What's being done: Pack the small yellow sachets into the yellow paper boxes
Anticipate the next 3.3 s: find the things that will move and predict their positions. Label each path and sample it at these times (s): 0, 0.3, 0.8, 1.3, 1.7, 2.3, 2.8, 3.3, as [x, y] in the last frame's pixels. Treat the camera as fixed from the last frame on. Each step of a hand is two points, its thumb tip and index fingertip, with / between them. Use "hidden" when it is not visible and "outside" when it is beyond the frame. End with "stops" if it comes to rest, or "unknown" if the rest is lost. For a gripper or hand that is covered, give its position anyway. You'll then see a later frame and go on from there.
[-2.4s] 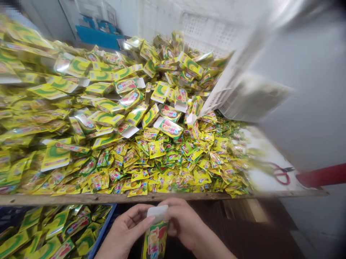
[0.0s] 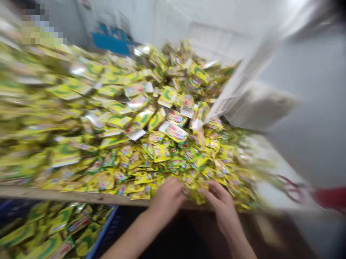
bunch of small yellow sachets: [195, 193] [190, 193] [182, 193] [174, 193] [178, 191] [184, 192] [181, 189] [181, 187]
left hand: [189, 197]/[191, 197] [186, 185]/[189, 181] unknown

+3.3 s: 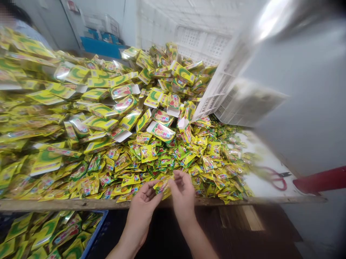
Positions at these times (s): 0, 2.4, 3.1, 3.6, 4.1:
yellow paper box: [163, 132] [147, 229] [145, 255] outside [148, 255]
bunch of small yellow sachets: [164, 186] hidden [161, 215] [157, 232] [152, 230]
left hand: [166, 191]/[161, 181] [146, 224]/[150, 213] [150, 232]/[146, 229] [151, 237]/[149, 230] [162, 245]/[162, 219]

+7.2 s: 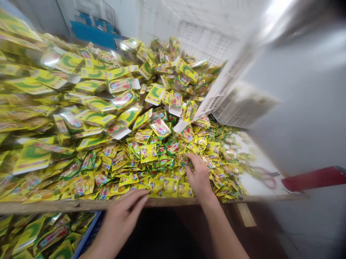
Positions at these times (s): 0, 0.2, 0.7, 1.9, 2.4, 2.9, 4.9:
yellow paper box: [161, 127] [161, 127] [161, 127] [156, 126] [156, 188] [154, 236] [150, 255]
bunch of small yellow sachets: hidden [189, 162] [166, 187] [171, 185] [174, 179] [159, 204] hidden
left hand: [144, 199]/[148, 194] [170, 188]/[171, 180] [165, 180]/[163, 179] [164, 133]/[143, 114] [153, 196]/[153, 171] [166, 230]/[163, 202] unknown
right hand: [189, 164]/[185, 154] [192, 165]/[187, 158] [168, 183]/[170, 183] [170, 186]/[169, 183] [172, 178]/[169, 172] [160, 209]/[160, 199] [152, 238]/[148, 233]

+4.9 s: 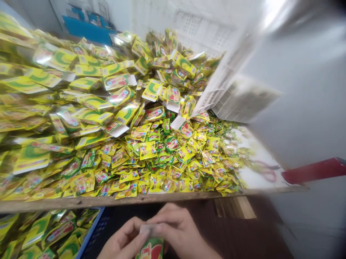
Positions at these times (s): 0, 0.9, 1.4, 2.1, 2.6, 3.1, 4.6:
yellow paper box: [184, 128] [184, 128] [184, 128] [184, 128] [184, 128] [186, 127] [154, 248]
bunch of small yellow sachets: hidden hidden [173, 173] [169, 142] [174, 149] [194, 160] [157, 229]
right hand: [152, 232]/[148, 227] outside/[148, 249] [174, 178]/[174, 169] [173, 147]/[170, 139] [174, 153]/[175, 145] [191, 160]/[190, 158] [160, 235]/[154, 222]

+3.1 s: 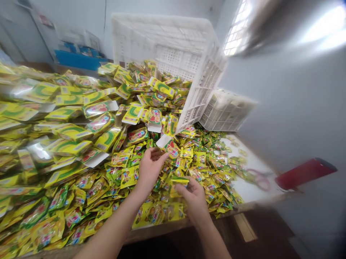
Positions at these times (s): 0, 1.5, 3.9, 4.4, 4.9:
yellow paper box: [170, 148] outside hidden hidden hidden
bunch of small yellow sachets: [180, 184] outside hidden hidden hidden
bunch of small yellow sachets: hidden hidden hidden [146, 188] [146, 208]
left hand: [170, 155]/[163, 151] outside unknown
right hand: [176, 185]/[176, 181] outside [174, 186]/[171, 178] [149, 187]/[148, 184] [146, 212]/[149, 202]

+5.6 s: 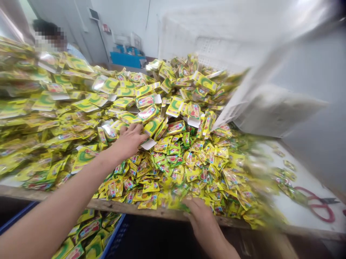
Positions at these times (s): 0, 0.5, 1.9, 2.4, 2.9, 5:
yellow paper box: [142, 140] [155, 143] [178, 230] outside outside outside
bunch of small yellow sachets: [180, 199] [203, 191] [183, 216] hidden hidden hidden
left hand: [137, 143]/[151, 138] [162, 155]/[161, 141] [189, 238]/[182, 221] [179, 254]/[182, 235] [163, 239]/[174, 232] outside/[176, 231]
right hand: [192, 212]/[182, 206] [200, 189]/[200, 184] [184, 219]/[182, 218] [174, 240]/[174, 246] [175, 231]/[171, 234] [179, 258]/[178, 246]

